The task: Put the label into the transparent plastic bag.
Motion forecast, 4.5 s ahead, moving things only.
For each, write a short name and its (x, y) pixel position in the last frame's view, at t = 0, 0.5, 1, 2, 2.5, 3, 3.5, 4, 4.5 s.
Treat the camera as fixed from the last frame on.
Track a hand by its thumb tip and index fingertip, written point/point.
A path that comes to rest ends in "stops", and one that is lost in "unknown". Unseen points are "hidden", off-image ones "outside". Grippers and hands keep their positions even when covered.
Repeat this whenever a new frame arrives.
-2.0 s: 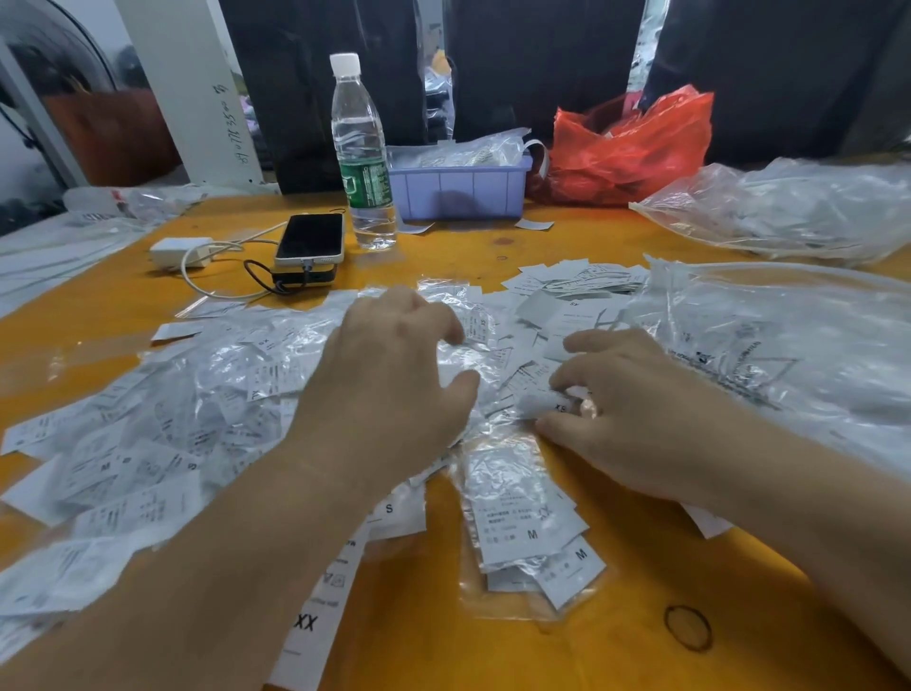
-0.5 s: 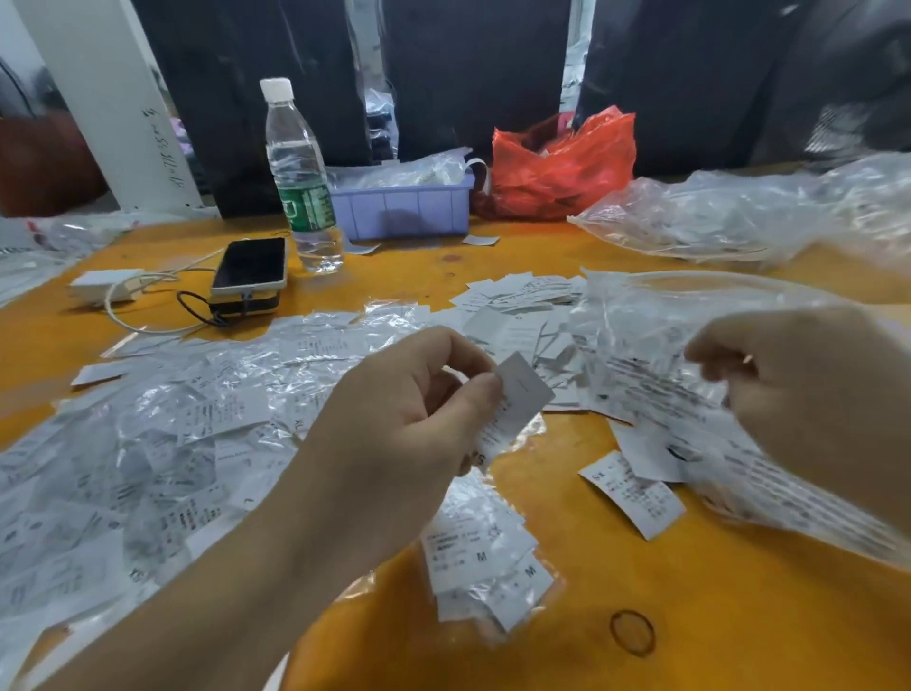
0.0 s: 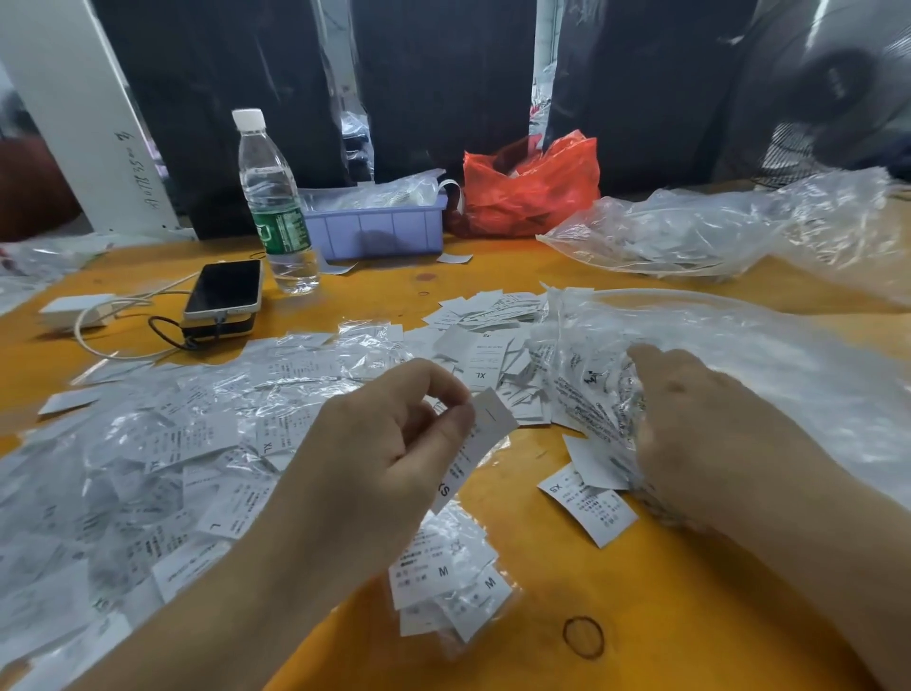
white XS size label: (477, 439) (481, 439) (486, 437) (424, 397) (425, 428) (417, 429) (409, 431) (390, 401) (390, 436)
small transparent plastic bag: hidden hidden hidden (413, 417) (414, 389) (414, 416) (421, 344) (409, 374) (414, 381)
left hand: (474, 411)/(484, 418) (469, 414)/(479, 424) (471, 410)/(476, 421) (398, 373)/(415, 346) (392, 342)/(423, 395) (418, 372)/(419, 403) (415, 367)/(423, 388) (393, 351)/(399, 389) (427, 394)/(420, 383)
right hand: (638, 412)/(624, 351) (681, 418)/(623, 372) (664, 424)/(614, 381) (474, 423)/(479, 365) (437, 370)/(441, 347) (407, 395)/(400, 375) (438, 333)/(447, 352) (415, 371)/(407, 336) (422, 389)/(432, 360)

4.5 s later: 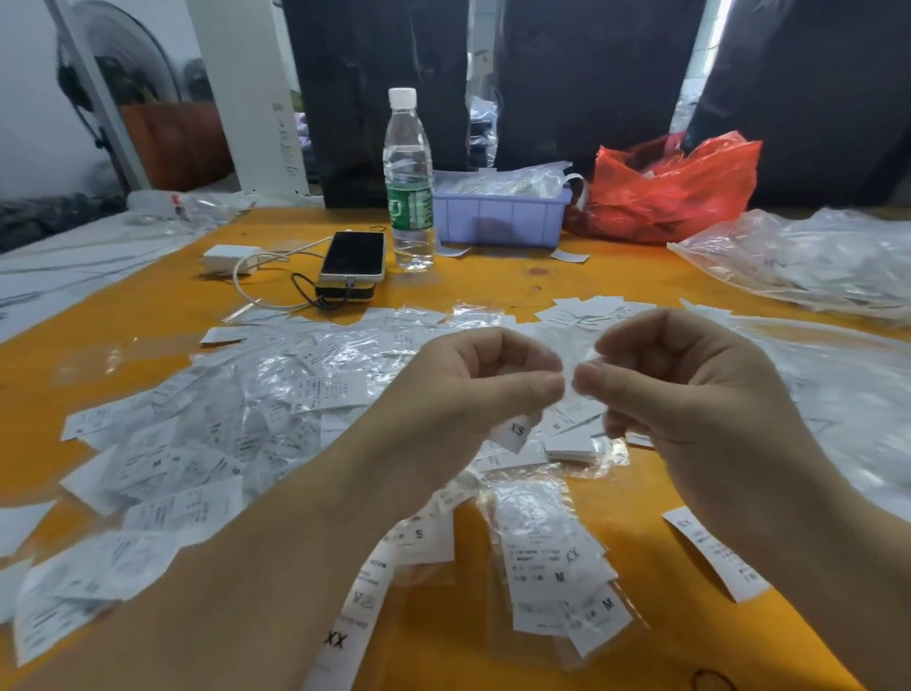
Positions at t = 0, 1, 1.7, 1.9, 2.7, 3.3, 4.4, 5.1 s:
white XS size label: (515, 427) (519, 366) (522, 392) (576, 354) (611, 328) (621, 318) (586, 356) (544, 389)
small transparent plastic bag: (567, 379) (556, 405) (557, 423) (536, 419) (506, 386) (522, 429) (539, 423) (531, 405)
left hand: (580, 395)/(569, 382) (581, 370)/(568, 388) (596, 408)/(570, 415) (568, 375)/(547, 391) (532, 360)/(523, 364) (558, 388)/(567, 399) (566, 369)/(579, 389) (565, 357)/(573, 384)
right hand: (578, 390)/(587, 361) (560, 405)/(539, 364) (555, 378)/(569, 399) (617, 329)/(602, 349) (616, 337)/(591, 329) (609, 327)/(609, 319) (596, 370)/(569, 365) (593, 372)/(576, 368)

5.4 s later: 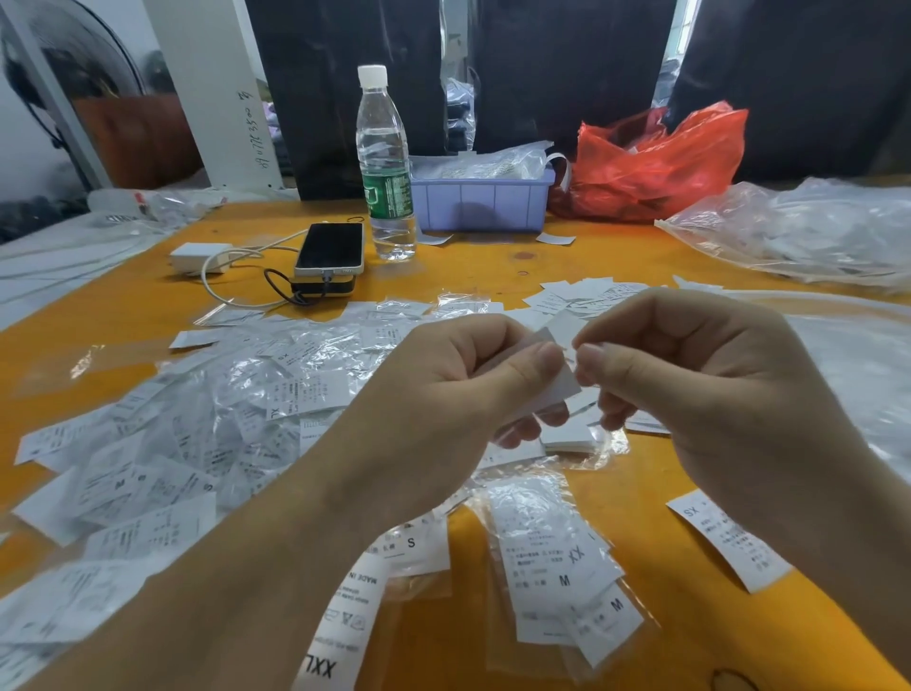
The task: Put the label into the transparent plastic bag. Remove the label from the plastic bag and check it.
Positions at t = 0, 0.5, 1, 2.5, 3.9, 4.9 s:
white XS size label: (541, 379) (411, 378) hidden hidden hidden (442, 429)
small transparent plastic bag: (530, 399) (406, 396) hidden hidden hidden (443, 418)
left hand: (558, 352)/(567, 384) (430, 332)/(427, 323) (525, 412)/(516, 381) (529, 352)/(537, 367) (632, 476)/(677, 390) (645, 471)/(681, 402)
right hand: (583, 363)/(566, 360) (577, 371)/(573, 378) (537, 438)/(559, 420) (552, 391)/(552, 399) (830, 442)/(774, 414) (820, 450)/(769, 397)

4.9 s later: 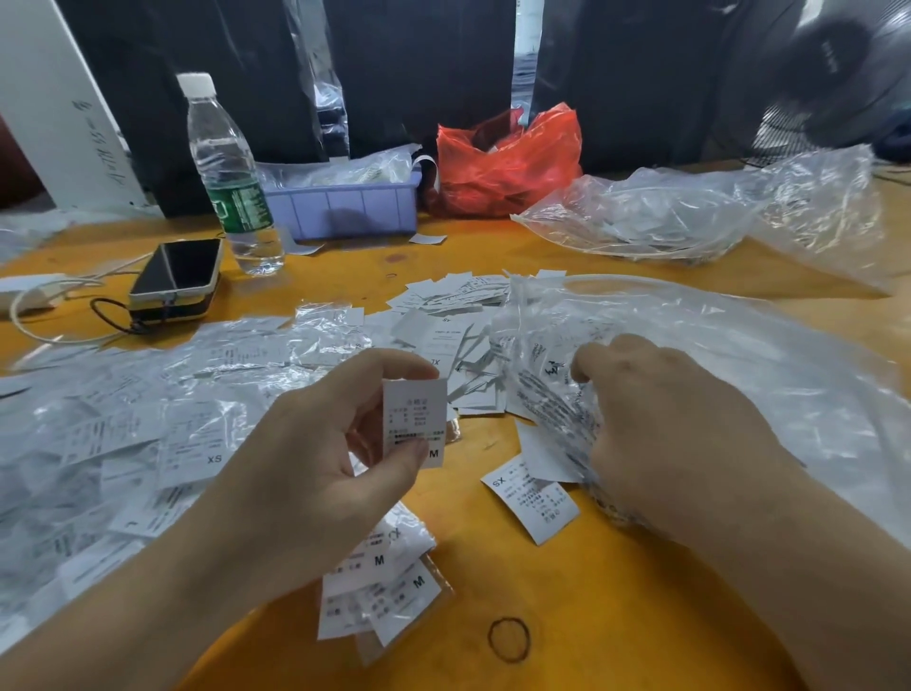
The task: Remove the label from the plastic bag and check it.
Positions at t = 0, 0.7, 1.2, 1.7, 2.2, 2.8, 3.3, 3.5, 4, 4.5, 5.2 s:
white M size label: (414, 422) (410, 417) (371, 389) (350, 408) (316, 373) (362, 417) (410, 319) (418, 314) (362, 364) (375, 377) (363, 389)
small transparent plastic bag: hidden hidden (456, 391) (332, 333) (334, 335) (351, 378) (368, 394) (369, 398) (346, 437) (338, 420) (330, 403)
left hand: (428, 455)/(446, 387) (435, 440)/(435, 351) (392, 390)/(396, 329) (317, 333)/(364, 400) (321, 351)/(331, 366) (362, 405)/(370, 421) (363, 398)/(361, 407) (355, 396)/(361, 403) (369, 397)/(384, 402) (343, 359)/(355, 385) (325, 349)/(328, 356)
right hand: (600, 409)/(565, 368) (532, 347)/(545, 304) (479, 354)/(505, 285) (379, 304)/(352, 228) (352, 353)/(339, 301) (375, 333)/(357, 377) (400, 313)/(410, 282) (418, 306)/(407, 281) (352, 368)/(345, 388) (356, 375)/(349, 392) (338, 388)/(343, 406)

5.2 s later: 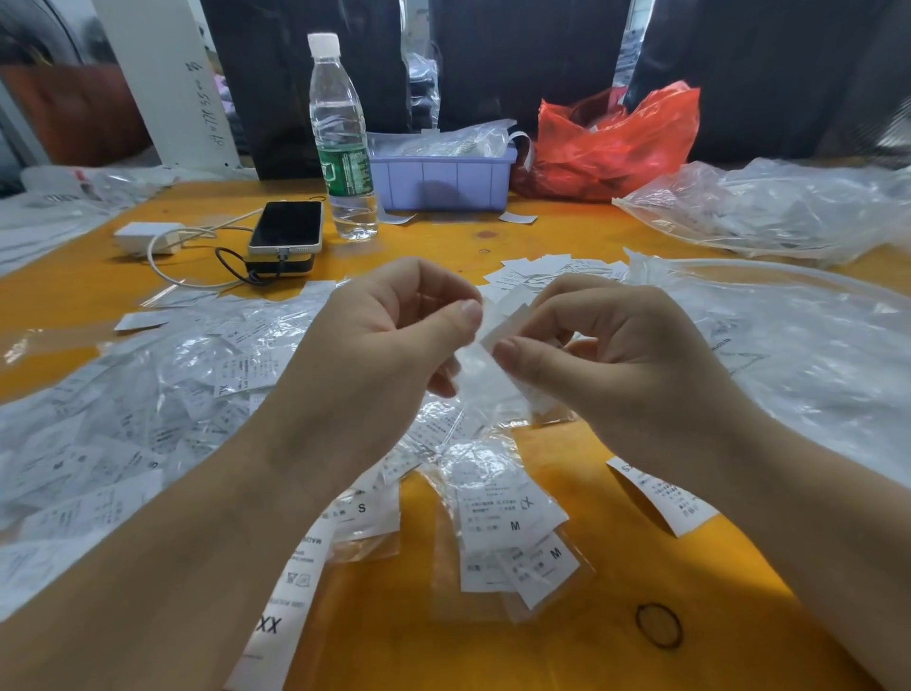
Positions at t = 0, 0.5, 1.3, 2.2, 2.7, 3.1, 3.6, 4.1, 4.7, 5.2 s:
white M size label: (520, 353) (529, 365) (536, 361) (552, 293) (546, 294) (537, 300) (538, 307) (537, 320) (546, 302) (536, 304)
small transparent plastic bag: (485, 363) (485, 386) (488, 387) (478, 357) (497, 376) (490, 381) (486, 384) (480, 371) (492, 373) (501, 388)
left hand: (485, 309)/(490, 316) (491, 338)/(486, 315) (493, 330)/(507, 347) (477, 311)/(483, 329) (504, 330)/(508, 352) (493, 323)/(500, 354) (494, 324)/(503, 350) (483, 305)/(495, 333) (498, 323)/(500, 346) (501, 332)/(513, 359)
right hand: (495, 350)/(495, 368) (498, 341)/(501, 369) (515, 335)/(500, 353) (546, 310)/(534, 290) (533, 329)/(530, 285) (519, 331)/(523, 283) (516, 338)/(522, 293) (517, 342)/(523, 302) (522, 323)/(533, 282) (513, 328)/(525, 279)

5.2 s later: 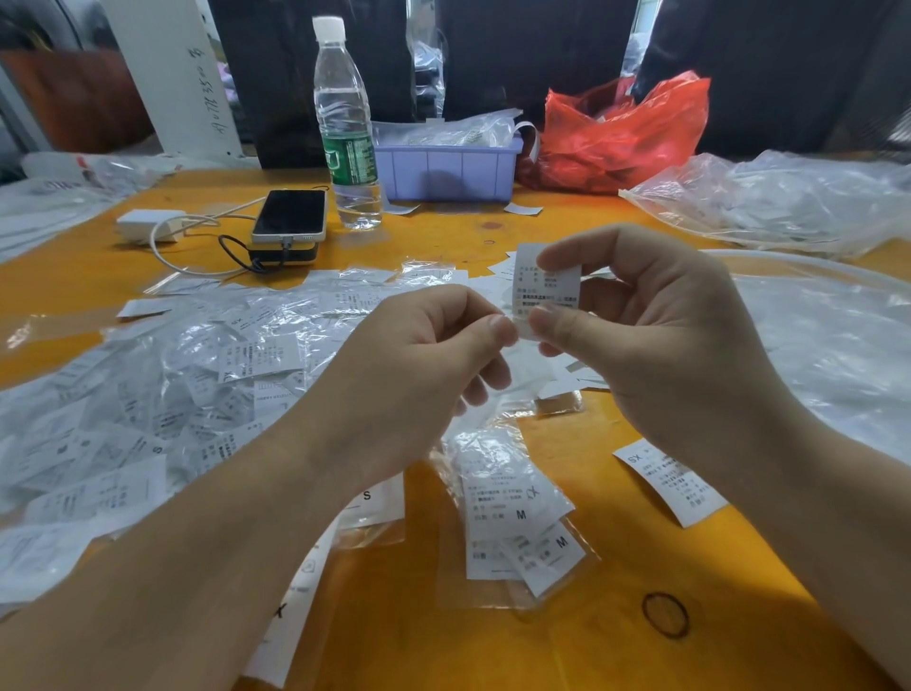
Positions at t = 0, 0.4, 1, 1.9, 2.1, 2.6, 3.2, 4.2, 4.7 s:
white M size label: (545, 291) (538, 301) (537, 297) (540, 292) (532, 300) (529, 300) (519, 302) (505, 326) (490, 345)
small transparent plastic bag: (508, 376) (490, 375) (494, 376) (497, 377) (486, 377) (484, 381) (488, 379) (478, 384) (477, 371)
left hand: (509, 320)/(521, 347) (507, 320)/(502, 330) (509, 317)/(508, 329) (515, 320)/(519, 340) (507, 310)/(513, 331) (505, 312)/(512, 328) (509, 324)/(515, 319) (519, 310)/(520, 295) (512, 301)/(510, 275)
right hand: (521, 315)/(535, 265) (516, 327)/(525, 274) (516, 325)/(528, 270) (519, 317)/(535, 266) (535, 304)/(533, 257) (523, 314)/(543, 300) (521, 319)/(553, 323) (515, 323)/(517, 290) (523, 330)/(519, 332)

